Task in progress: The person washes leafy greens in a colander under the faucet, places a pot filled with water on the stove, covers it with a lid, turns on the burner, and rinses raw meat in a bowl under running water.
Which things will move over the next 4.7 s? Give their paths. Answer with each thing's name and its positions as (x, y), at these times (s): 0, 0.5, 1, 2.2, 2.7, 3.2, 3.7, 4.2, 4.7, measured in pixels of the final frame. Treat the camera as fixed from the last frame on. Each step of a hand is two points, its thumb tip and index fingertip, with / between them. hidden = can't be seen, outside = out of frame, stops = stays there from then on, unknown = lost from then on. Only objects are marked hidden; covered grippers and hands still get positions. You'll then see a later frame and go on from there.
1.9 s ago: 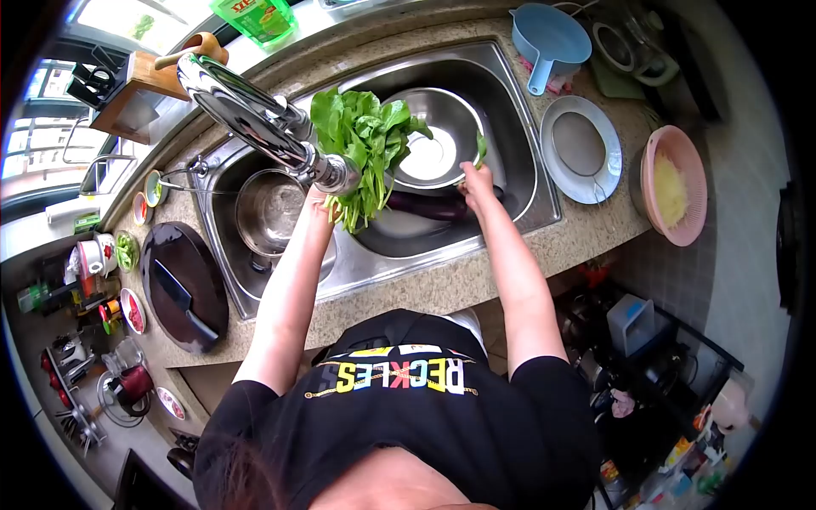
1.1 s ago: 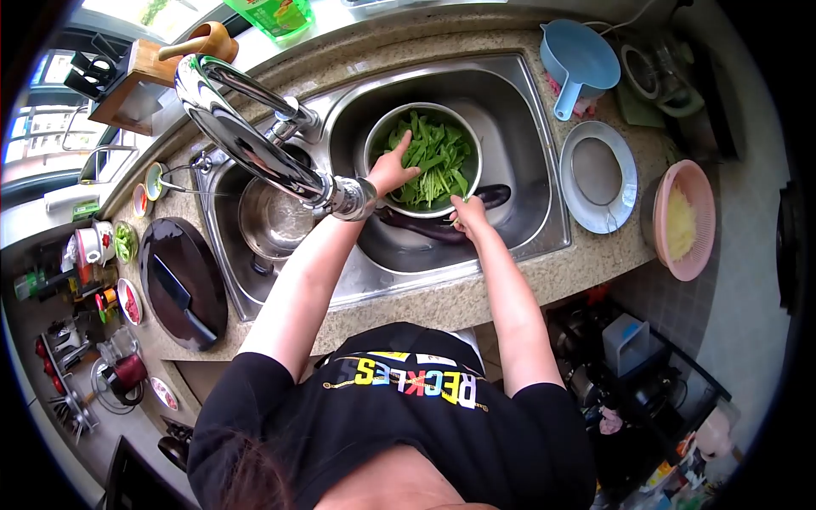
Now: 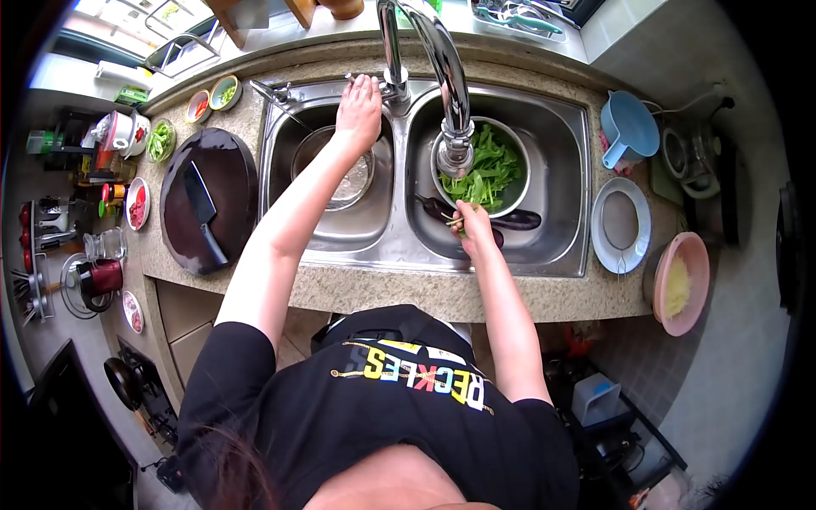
chrome gooseneck faucet: (436, 54) (436, 54) (480, 41) (481, 43) (481, 43) (481, 43) (481, 43) (481, 45) (495, 23)
chrome faucet lever: (361, 83) (357, 97) (357, 97) (359, 97) stops
left hand: (372, 106)/(372, 77) (418, 147)/(411, 108) (487, 150)/(488, 98) (359, 130)/(355, 100) (468, 169)/(467, 152) (472, 132)/(483, 134) (476, 137)/(483, 144) (500, 158)/(497, 121) (545, 117)/(536, 113)
right hand: (457, 200)/(459, 207) (442, 184)/(441, 184) (466, 157)/(471, 153) (484, 164)/(480, 158) (486, 211)/(489, 201) (517, 246)/(515, 236) (601, 244)/(591, 234) (543, 225)/(542, 218) (522, 160)/(513, 157)

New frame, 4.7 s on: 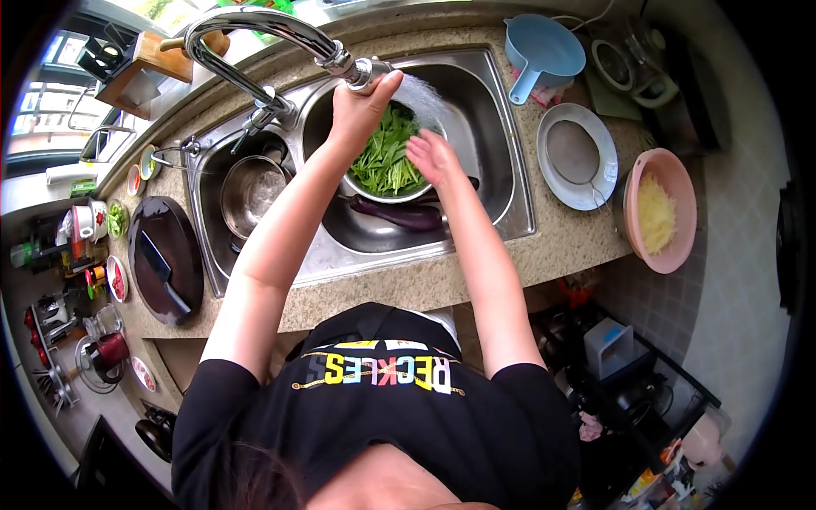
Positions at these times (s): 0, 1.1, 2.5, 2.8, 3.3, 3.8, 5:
bunch of leafy greens: (385, 156) (385, 156) (385, 156) (385, 156) (385, 156) (385, 156) (397, 141)
chrome gooseneck faucet: (265, 25) outside (287, 43) (285, 41) (301, 55) (287, 55) (257, 89)
left hand: (396, 79)/(392, 78) (404, 32)/(404, 44) (386, 121)/(394, 114) (383, 129)/(389, 122) (384, 125)/(386, 129) (371, 146)/(372, 147) (357, 145)/(329, 101)
right hand: (423, 129)/(418, 128) (488, 128)/(494, 103) (491, 226)/(499, 223) (424, 196)/(433, 191) (498, 182)/(504, 174) (424, 203)/(429, 196) (385, 168)/(416, 158)

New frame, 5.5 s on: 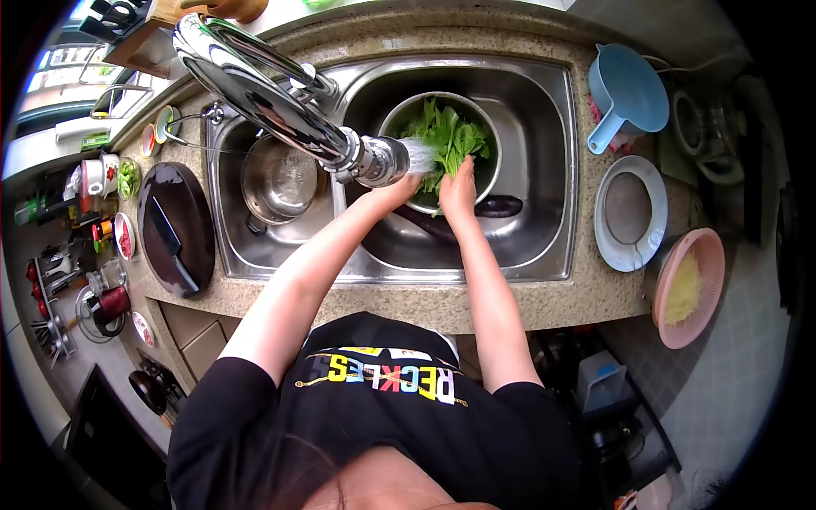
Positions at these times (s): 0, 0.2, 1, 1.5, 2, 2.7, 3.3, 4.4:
bunch of leafy greens: (446, 143) (443, 139) (382, 207) (416, 181) (408, 154) (397, 149) (398, 139) (392, 148)
chrome gooseneck faucet: (268, 102) (268, 102) (307, 80) outside stops
left hand: (425, 175)/(421, 152) (420, 169)/(423, 158) (380, 189)/(366, 126) (401, 161)/(387, 111) (400, 192)/(372, 164) (380, 169)/(366, 140) (424, 182)/(413, 153) (419, 179)/(423, 147)
right hand: (443, 176)/(468, 157) (430, 176)/(458, 158) (414, 135)/(410, 129) (439, 180)/(421, 166) (433, 171)/(427, 147) (433, 164)/(436, 134) (422, 155)/(434, 125) (434, 153)/(440, 135)

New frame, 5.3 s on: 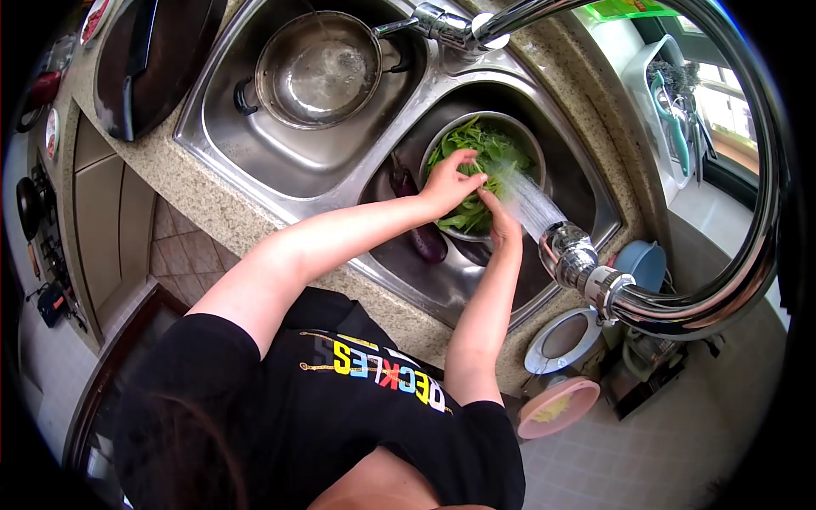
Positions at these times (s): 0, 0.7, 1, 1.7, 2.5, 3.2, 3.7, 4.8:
left hand: (480, 179)/(477, 154) (501, 175)/(501, 179) (476, 190)/(473, 158) (458, 203)/(459, 173) (461, 188)/(468, 163) (469, 177)/(478, 171) (464, 177)/(475, 153) (465, 163)/(461, 131)
right hand: (481, 191)/(491, 174) (486, 191)/(500, 178) (493, 178)/(501, 168) (477, 170)/(489, 145) (498, 166)/(506, 160) (496, 165)/(499, 158) (529, 201)/(530, 186) (492, 166)/(502, 156)

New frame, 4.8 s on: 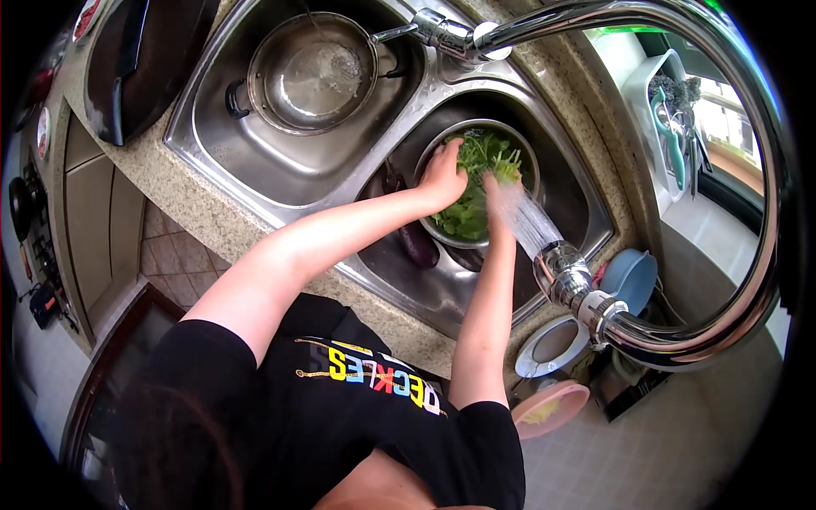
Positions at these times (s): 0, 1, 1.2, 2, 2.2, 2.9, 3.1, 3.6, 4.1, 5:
left hand: (459, 171)/(456, 138) (455, 181)/(447, 150) (454, 176)/(445, 148) (470, 185)/(470, 155) (456, 185)/(456, 147) (473, 162)/(441, 143) (488, 164)/(459, 148) (498, 181)/(476, 156) (483, 181)/(467, 141) (502, 199)/(492, 148)
right hand: (486, 174)/(497, 163) (490, 183)/(509, 174) (472, 173)/(508, 157) (495, 183)/(514, 175) (456, 177)/(512, 161) (488, 188)/(507, 173) (477, 171)/(506, 160) (481, 183)/(503, 173) (485, 183)/(522, 173) (532, 196)/(515, 170)

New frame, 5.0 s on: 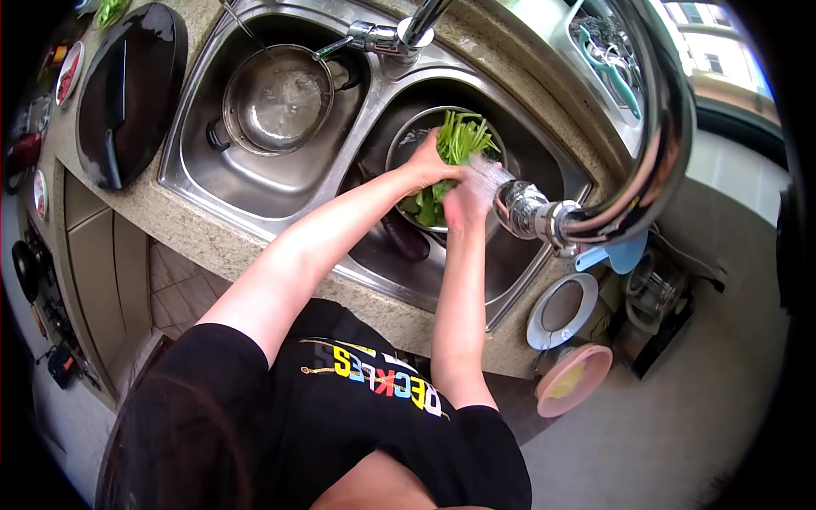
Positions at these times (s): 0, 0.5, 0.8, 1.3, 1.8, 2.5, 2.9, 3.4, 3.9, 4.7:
bunch of leafy greens: (451, 163) (435, 156) (433, 167) (440, 159) (432, 155) (419, 196) (407, 202) (398, 208) (392, 198) (399, 228)
left hand: (468, 173)/(450, 130) (439, 153)/(440, 128) (442, 156)/(435, 131) (426, 167)/(425, 167) (424, 136)/(430, 136) (412, 161)/(427, 166) (402, 157)/(421, 165) (396, 149)/(417, 159) (383, 150)/(406, 157) (401, 178)/(415, 179)
right hand: (494, 162)/(474, 144) (480, 188)/(484, 168) (470, 188)/(473, 181) (463, 164)/(452, 168) (435, 158)/(429, 146) (473, 190)/(449, 192) (482, 168)/(492, 162) (416, 161)/(410, 156) (405, 201)/(405, 186) (447, 132)/(455, 128)

